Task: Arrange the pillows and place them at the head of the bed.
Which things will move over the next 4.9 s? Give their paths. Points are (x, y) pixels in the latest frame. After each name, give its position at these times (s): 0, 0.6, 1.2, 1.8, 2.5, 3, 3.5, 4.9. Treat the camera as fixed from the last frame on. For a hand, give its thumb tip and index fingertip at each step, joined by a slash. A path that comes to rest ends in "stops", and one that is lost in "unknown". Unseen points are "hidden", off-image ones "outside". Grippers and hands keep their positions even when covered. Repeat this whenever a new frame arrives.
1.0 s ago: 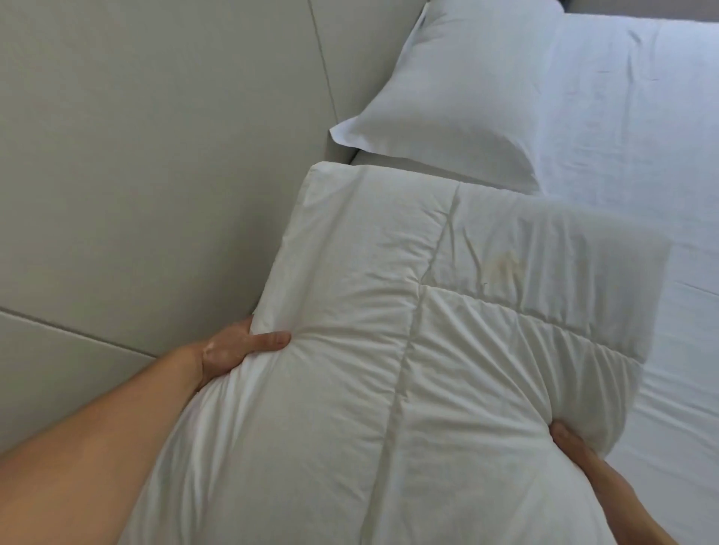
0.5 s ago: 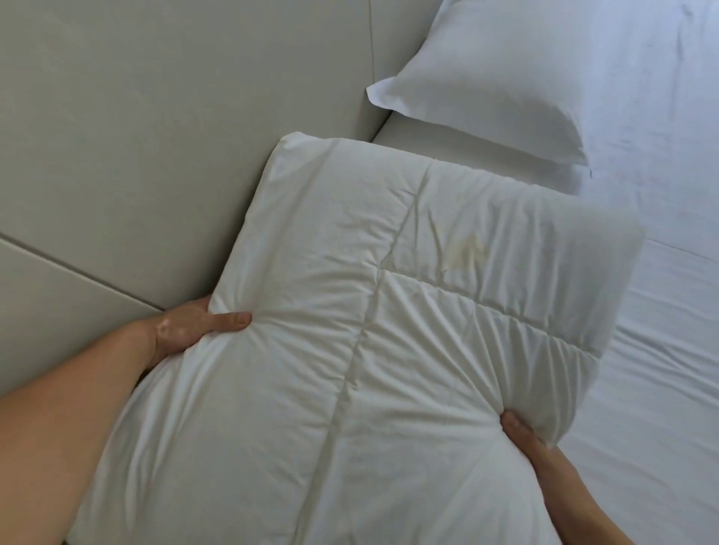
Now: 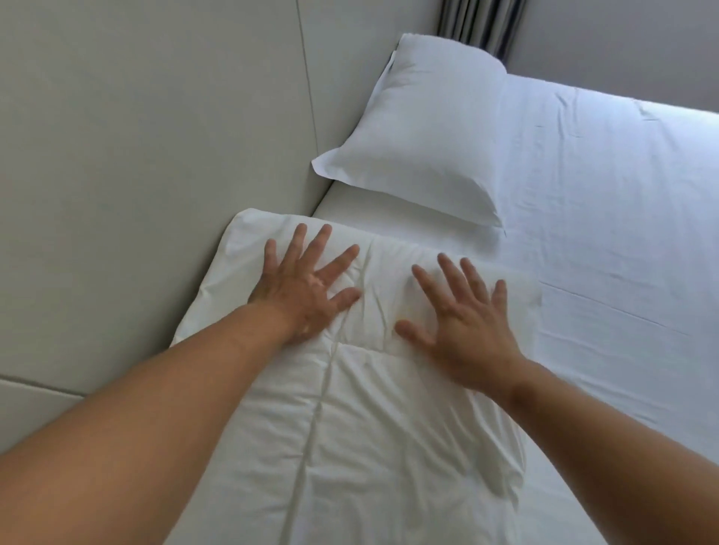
white pillow: (427, 126) (427, 126) (427, 126) (427, 138) (456, 168) (479, 122) (403, 312) (323, 453)
left hand: (357, 282)/(353, 238) (367, 290)/(361, 255) (405, 267)/(388, 255) (399, 279)/(386, 273) (407, 187)/(389, 217) (458, 89)/(419, 76) (306, 444)/(244, 433) outside/(74, 504)
right hand: (400, 318)/(421, 259) (406, 321)/(423, 282) (476, 232)/(494, 211) (492, 207)/(490, 214) (545, 213)/(546, 240) (634, 189)/(624, 231) (583, 473)/(599, 525) outside/(504, 536)

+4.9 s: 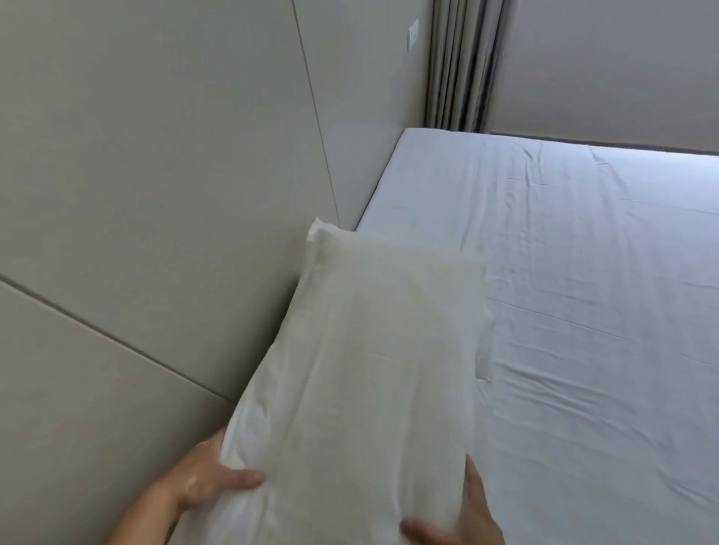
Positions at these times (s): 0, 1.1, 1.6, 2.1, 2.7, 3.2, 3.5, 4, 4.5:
white pillow: (365, 399) (340, 418) (331, 426) (331, 426) (331, 426) (331, 426) (331, 426) (331, 426) hidden
white pillow: hidden hidden outside outside outside outside outside outside (357, 470)
left hand: (268, 489)/(263, 429) (315, 400)/(298, 366) (509, 493)/(476, 456) outside outside outside outside outside (236, 398)/(208, 268)
right hand: (400, 531)/(451, 441) (388, 430)/(428, 398) outside outside outside outside outside outside (500, 458)/(523, 339)

